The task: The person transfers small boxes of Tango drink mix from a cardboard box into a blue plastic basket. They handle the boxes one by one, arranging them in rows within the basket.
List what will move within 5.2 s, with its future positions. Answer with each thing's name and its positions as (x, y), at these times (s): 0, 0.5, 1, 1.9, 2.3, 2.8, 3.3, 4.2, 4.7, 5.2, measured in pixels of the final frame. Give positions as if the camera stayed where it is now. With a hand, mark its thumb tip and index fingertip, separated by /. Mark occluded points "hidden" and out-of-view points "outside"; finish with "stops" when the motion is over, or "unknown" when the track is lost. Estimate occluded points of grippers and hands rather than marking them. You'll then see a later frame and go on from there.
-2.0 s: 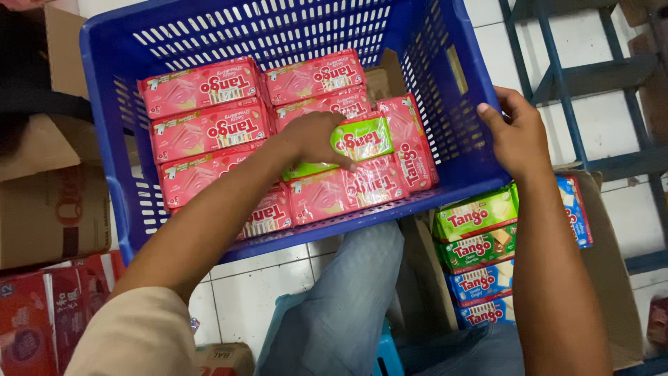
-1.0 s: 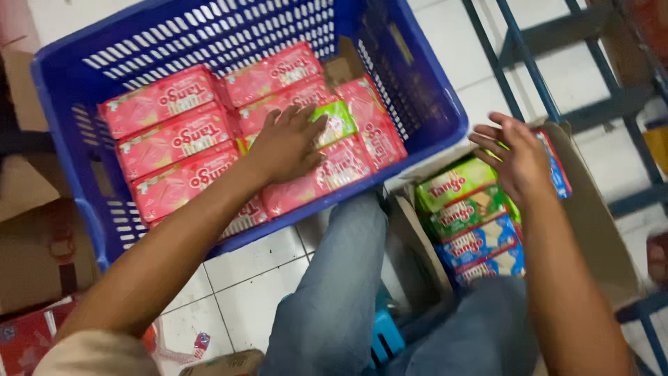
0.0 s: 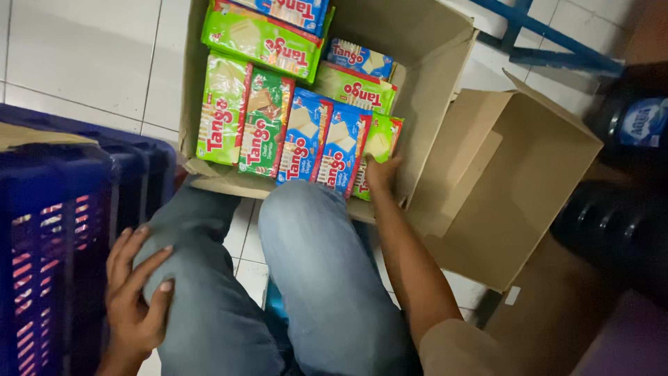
lime green Tango wafer packs: (378, 155) (379, 156) (383, 154) (418, 121) (0, 20) outside outside outside outside outside
left hand: (167, 284)/(169, 256) (165, 285)/(168, 257) (159, 291)/(161, 262) outside outside outside outside outside outside outside
right hand: (369, 159)/(391, 156) (367, 161)/(372, 163) (369, 166)/(393, 165) (413, 134)/(438, 131) (79, 61)/(88, 2) outside outside outside outside outside

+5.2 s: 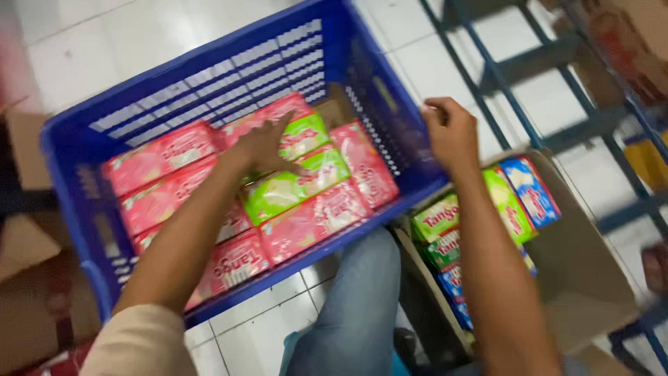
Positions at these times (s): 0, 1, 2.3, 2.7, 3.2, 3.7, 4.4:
lime green Tango wafer packs: (290, 142) (268, 144) stops
blue Tango wafer packs: hidden (482, 297) (483, 124) (279, 91) (251, 113) (245, 108) (245, 108)
left hand: (309, 182)/(292, 116) (269, 166)/(251, 199) (153, 246)/(138, 204) (137, 270)/(124, 242) (140, 262)/(128, 244) (211, 233)/(194, 206) (304, 146)/(285, 107)
right hand: (424, 112)/(426, 107) (481, 300)/(476, 309) (492, 165)/(489, 136) (276, 108)/(270, 67) (234, 111)/(230, 94) (308, 75)/(300, 44) (394, 119)/(397, 85)

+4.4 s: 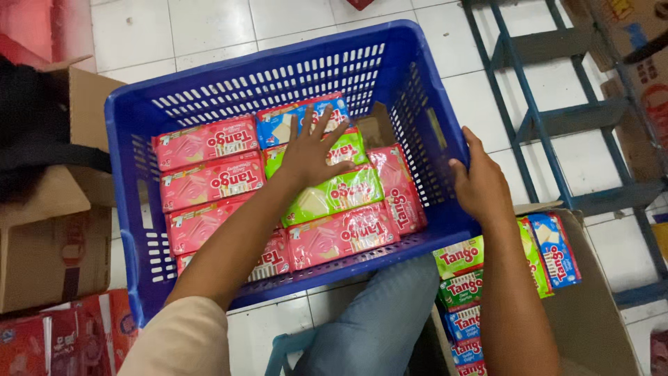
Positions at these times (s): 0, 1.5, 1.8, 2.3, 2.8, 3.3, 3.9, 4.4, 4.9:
blue Tango wafer packs: (466, 322) (466, 322) (466, 322) (473, 313) (506, 322) (574, 323) (416, 154) (404, 178) (425, 196)
left hand: (358, 170)/(347, 128) (376, 248)/(398, 224) (381, 247)/(417, 231) (469, 314)/(475, 295) (471, 301)/(470, 295) (459, 302)/(458, 292) (444, 293)/(440, 288) (442, 311)/(437, 303) (436, 214)/(432, 153)
right hand: (455, 168)/(466, 136) (501, 152)/(506, 137) (501, 296)/(505, 295) (474, 329)/(475, 331) (491, 324)/(495, 334) (557, 345)/(566, 337) (432, 167)/(441, 151) (419, 189)/(419, 189) (490, 193)/(484, 178)

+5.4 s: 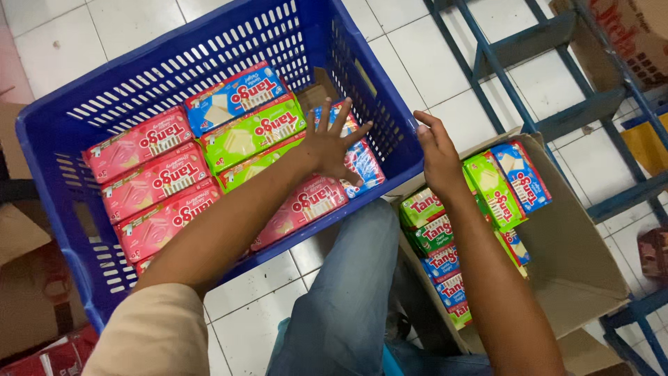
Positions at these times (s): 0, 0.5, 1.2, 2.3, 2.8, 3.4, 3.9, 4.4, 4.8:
blue Tango wafer packs: (355, 155) (353, 154) (352, 150) (334, 137) stops
left hand: (366, 192)/(370, 129) (367, 136)/(350, 90) (370, 98)/(341, 105) (479, 281)/(458, 297) unknown
right hand: (423, 135)/(415, 119) (424, 135)/(416, 120) (426, 135)/(416, 121) (444, 157)/(446, 145) (472, 288)/(486, 291) (457, 294)/(459, 297) (448, 286)/(464, 300) (456, 285)/(459, 296) (456, 305)/(452, 305)

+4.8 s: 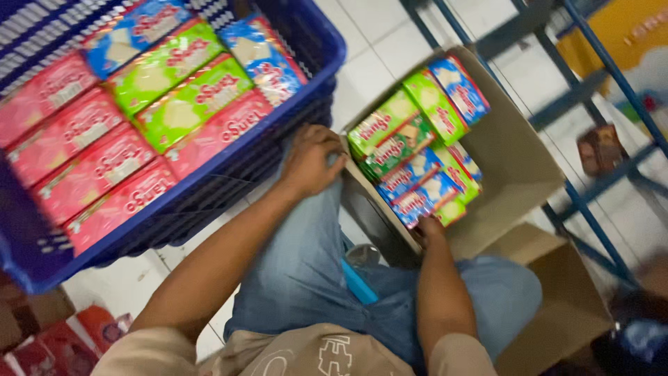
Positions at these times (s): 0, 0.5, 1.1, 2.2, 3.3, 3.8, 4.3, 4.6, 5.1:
dark green Tango wafer packs: (398, 147) (398, 147) (401, 147) (70, 112) (101, 214) (104, 214) (111, 205) stops
left hand: (348, 163)/(343, 160) (357, 160)/(344, 160) (358, 150)/(351, 151) (7, 244)/(2, 239) (78, 224)/(59, 206) (92, 221)/(73, 200) (220, 273)/(228, 264) (271, 253)/(273, 256) (299, 239)/(300, 240)
right hand: (420, 228)/(417, 231) (423, 210)/(443, 214) (386, 159)/(402, 171) (138, 129)/(122, 81) (130, 183)/(119, 170) (130, 192)/(112, 163) (330, 161)/(338, 153) (418, 187)/(427, 180) (415, 184)/(421, 177)

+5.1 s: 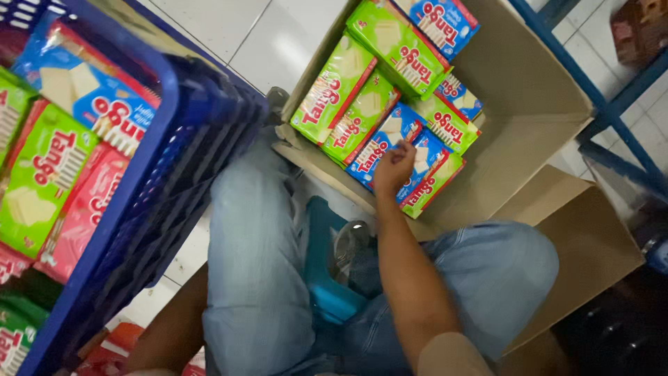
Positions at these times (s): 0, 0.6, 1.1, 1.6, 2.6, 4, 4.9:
lime green Tango wafer packs: (333, 89) (336, 81) (337, 91) (343, 74) outside outside outside
left hand: (276, 247)/(280, 245) (260, 235)/(266, 231) (203, 271)/(232, 260) outside outside outside outside
right hand: (393, 157)/(399, 147) (315, 111)/(340, 112) (337, 117)/(345, 116) (369, 125)/(359, 107) outside (112, 29)/outside (202, 1)/outside

